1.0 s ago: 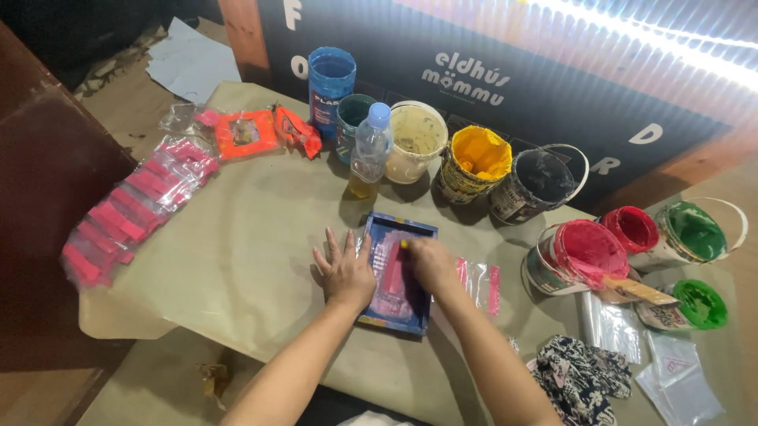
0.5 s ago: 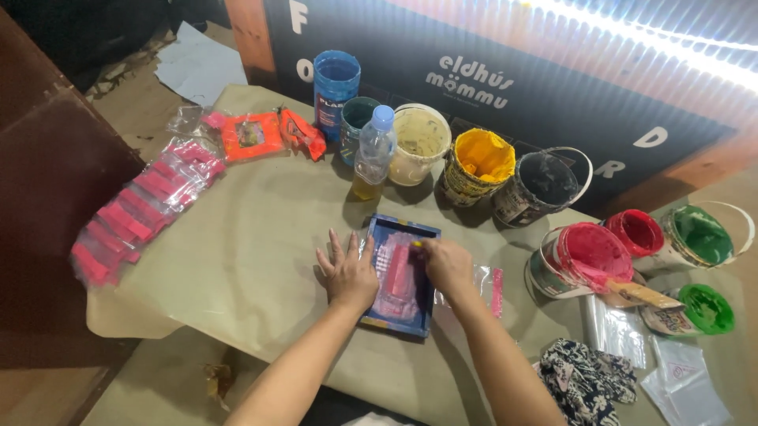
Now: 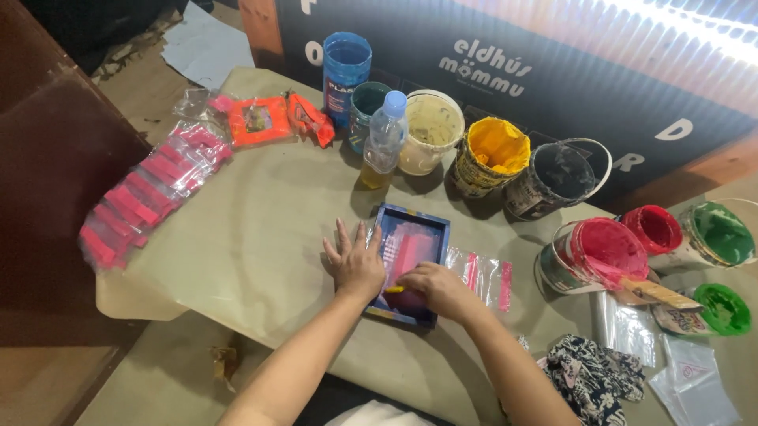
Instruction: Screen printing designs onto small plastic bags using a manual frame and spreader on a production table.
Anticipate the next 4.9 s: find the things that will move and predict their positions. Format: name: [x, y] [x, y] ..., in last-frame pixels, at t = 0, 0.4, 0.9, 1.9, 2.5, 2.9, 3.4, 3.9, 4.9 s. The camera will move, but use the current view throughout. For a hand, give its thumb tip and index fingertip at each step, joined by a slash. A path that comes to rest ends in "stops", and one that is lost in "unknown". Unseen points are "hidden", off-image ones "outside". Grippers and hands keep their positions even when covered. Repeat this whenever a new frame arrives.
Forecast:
small yellow spreader: [396, 289] [403, 303] [416, 246] [395, 290] [404, 289] [409, 236] [392, 292] [393, 307] [393, 307]
left hand: [372, 256]/[379, 231] [373, 256]/[379, 232] [373, 255]/[379, 232] [371, 254]/[378, 232] [371, 255]/[378, 232] [372, 254]/[377, 232] [374, 252]/[377, 226] [373, 246]/[362, 237] [377, 254]/[368, 244]
right hand: [406, 286]/[402, 287] [404, 303]/[409, 305] [422, 253]/[418, 249] [405, 302]/[404, 303] [414, 300]/[410, 298] [418, 245]/[415, 245] [412, 308]/[401, 307] [424, 309]/[436, 291] [446, 274]/[442, 269]

